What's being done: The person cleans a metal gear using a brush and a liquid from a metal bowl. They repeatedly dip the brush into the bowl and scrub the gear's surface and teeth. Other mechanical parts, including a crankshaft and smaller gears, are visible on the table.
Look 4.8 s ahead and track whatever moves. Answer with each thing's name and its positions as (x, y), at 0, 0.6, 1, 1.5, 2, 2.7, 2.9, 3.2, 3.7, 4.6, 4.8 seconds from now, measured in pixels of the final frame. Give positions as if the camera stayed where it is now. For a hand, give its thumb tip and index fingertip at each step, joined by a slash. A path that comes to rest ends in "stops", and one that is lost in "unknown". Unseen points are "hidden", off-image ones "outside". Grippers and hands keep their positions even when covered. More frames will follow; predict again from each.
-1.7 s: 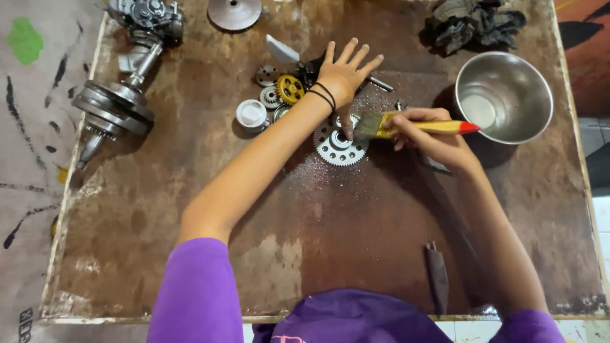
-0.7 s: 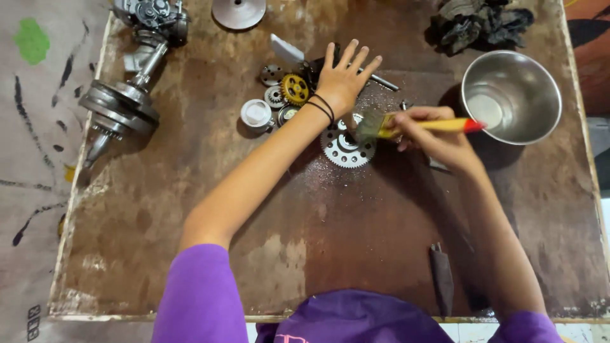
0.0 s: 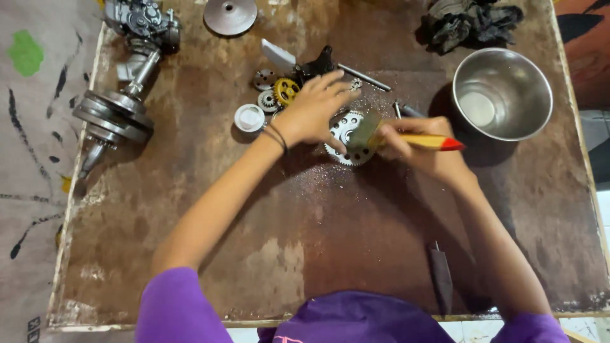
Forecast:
yellow paintbrush with red tip: (405, 140) (387, 135) (385, 124) (362, 133) (369, 128) (382, 116) (382, 130) (388, 118) (385, 121) (538, 81) (524, 94)
left hand: (341, 151)/(360, 89) (343, 172)/(341, 98) (341, 168)/(334, 89) (342, 169)/(329, 86) (341, 171)/(334, 90) (345, 169)/(335, 91) (346, 169)/(335, 90) (347, 171)/(334, 90) (346, 170)/(335, 91) (346, 173)/(339, 96) (346, 173)/(339, 98)
right hand: (387, 130)/(386, 127) (371, 126)/(369, 127) (362, 125)/(360, 130) (337, 133)/(343, 134) (350, 118)/(357, 120) (358, 118)/(358, 120) (355, 130)/(356, 129) (367, 116)/(363, 116) (358, 124)/(358, 123) (512, 60)/(509, 66) (504, 83)/(509, 90)

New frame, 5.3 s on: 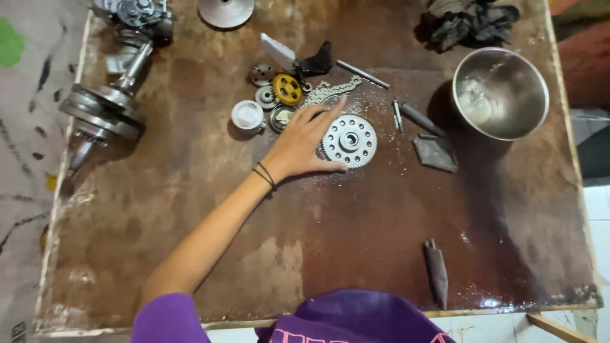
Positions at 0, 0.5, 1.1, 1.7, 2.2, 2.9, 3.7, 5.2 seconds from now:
yellow paintbrush with red tip: (560, 77) (602, 56) (415, 148) (393, 159) (377, 157) (378, 143) (378, 143) (398, 119)
large silver gear with holes: (349, 141) (350, 143) (351, 142) (352, 142) (353, 142) (355, 142) (355, 140) (361, 137)

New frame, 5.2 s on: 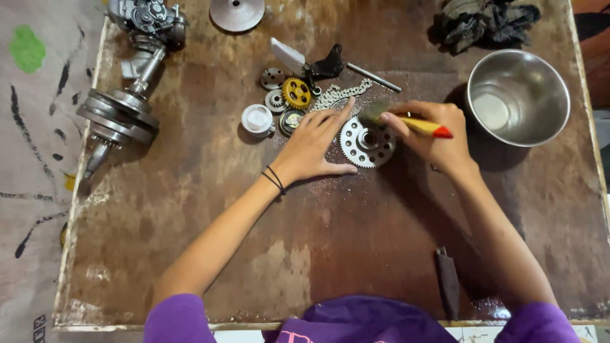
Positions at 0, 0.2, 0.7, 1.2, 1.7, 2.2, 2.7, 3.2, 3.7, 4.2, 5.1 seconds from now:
yellow paintbrush with red tip: (406, 123) (406, 135) (396, 153) (393, 156) (394, 148) (404, 151) (418, 164) (426, 164) (434, 164) (439, 148) (415, 180)
left hand: (355, 176)/(350, 101) (355, 174)/(351, 100) (354, 174)/(351, 100) (355, 174)/(351, 101) (356, 175)/(350, 101) (357, 175)/(353, 102) (355, 174)/(359, 108) (356, 168)/(360, 131) (355, 167)/(358, 128) stops
right hand: (379, 132)/(382, 124) (380, 136)/(380, 128) (377, 148)/(376, 138) (378, 150)/(377, 137) (380, 146)/(381, 132) (390, 154)/(389, 141) (407, 158)/(399, 149) (414, 159)/(406, 149) (420, 162)/(414, 154) (418, 152)/(414, 142) (401, 177)/(398, 163)

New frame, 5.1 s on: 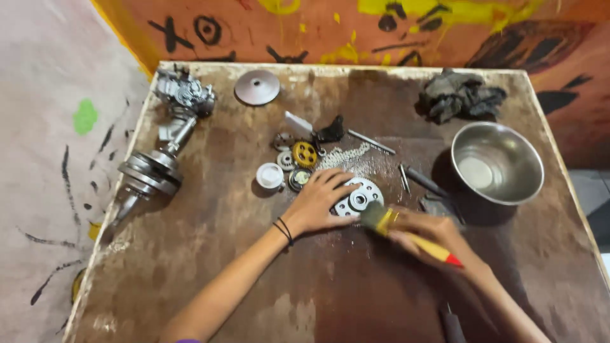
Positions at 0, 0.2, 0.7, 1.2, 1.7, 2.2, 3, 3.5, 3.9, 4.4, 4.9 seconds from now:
yellow paintbrush with red tip: (411, 237) (417, 217) (411, 210) (405, 213) (406, 229) (406, 212) (414, 205) (412, 206) (411, 210) (416, 212) (411, 220)
left hand: (355, 222)/(356, 186) (355, 215)/(356, 190) (350, 216)/(358, 201) (349, 217)/(359, 199) (348, 219)/(359, 201) (349, 219)/(360, 197) (356, 224)/(370, 190) stops
right hand: (397, 233)/(394, 221) (401, 224)/(395, 212) (391, 221)/(383, 212) (386, 220)/(378, 210) (385, 231)/(375, 220) (389, 217)/(383, 208) (397, 208)/(391, 209) (393, 210)/(388, 208) (392, 210)/(387, 210) (396, 209)/(390, 204) (392, 215)/(385, 213)

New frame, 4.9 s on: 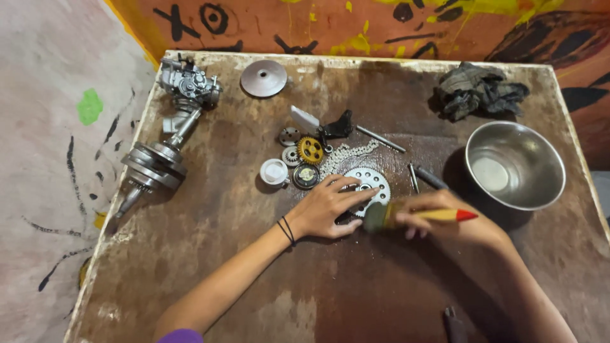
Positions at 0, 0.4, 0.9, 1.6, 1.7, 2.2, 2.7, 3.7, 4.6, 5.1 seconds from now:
yellow paintbrush with red tip: (419, 216) (422, 210) (424, 198) (415, 208) (422, 200) (419, 202) (418, 210) (426, 194) stops
right hand: (399, 211)/(392, 209) (397, 206)/(393, 203) (404, 201)/(400, 201) (397, 212)/(390, 212) (402, 201)/(396, 201) (399, 201)/(394, 200) (398, 204)/(394, 208) (407, 191)/(406, 186) (404, 201)/(404, 197) (407, 202)/(405, 193)

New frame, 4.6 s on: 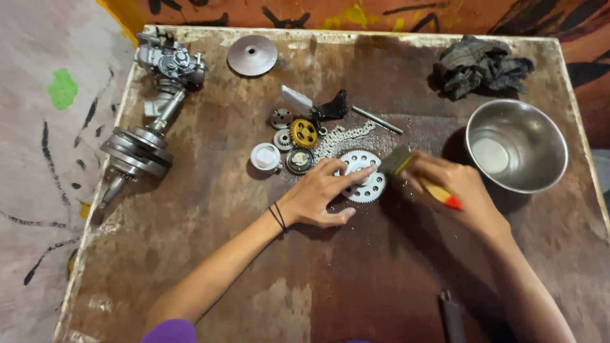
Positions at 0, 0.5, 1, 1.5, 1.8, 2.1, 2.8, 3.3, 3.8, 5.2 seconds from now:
yellow paintbrush with red tip: (423, 182) (422, 181) (425, 197) (423, 178) (421, 181) (418, 180) (503, 162) (537, 135) (531, 132) (462, 160)
large silver gear with holes: (361, 176) (362, 169) (359, 178) (358, 174) (360, 175) (354, 171) (359, 175) (363, 173) (365, 177) (359, 193)
left hand: (351, 213)/(373, 165) (349, 212)/(373, 163) (345, 215)/(369, 162) (346, 213)/(369, 160) (347, 212)/(370, 159) (345, 210)/(365, 156) (347, 200)/(368, 170) (357, 200)/(376, 145) (354, 207)/(375, 145) (396, 178)/(416, 131)
right hand: (403, 185)/(403, 181) (406, 187)/(403, 176) (401, 194)/(398, 191) (406, 184)/(403, 176) (396, 188)/(398, 180) (396, 185)/(395, 181) (477, 146)/(482, 138) (504, 132)/(519, 136) (496, 142)/(512, 142) (407, 170)/(420, 145)

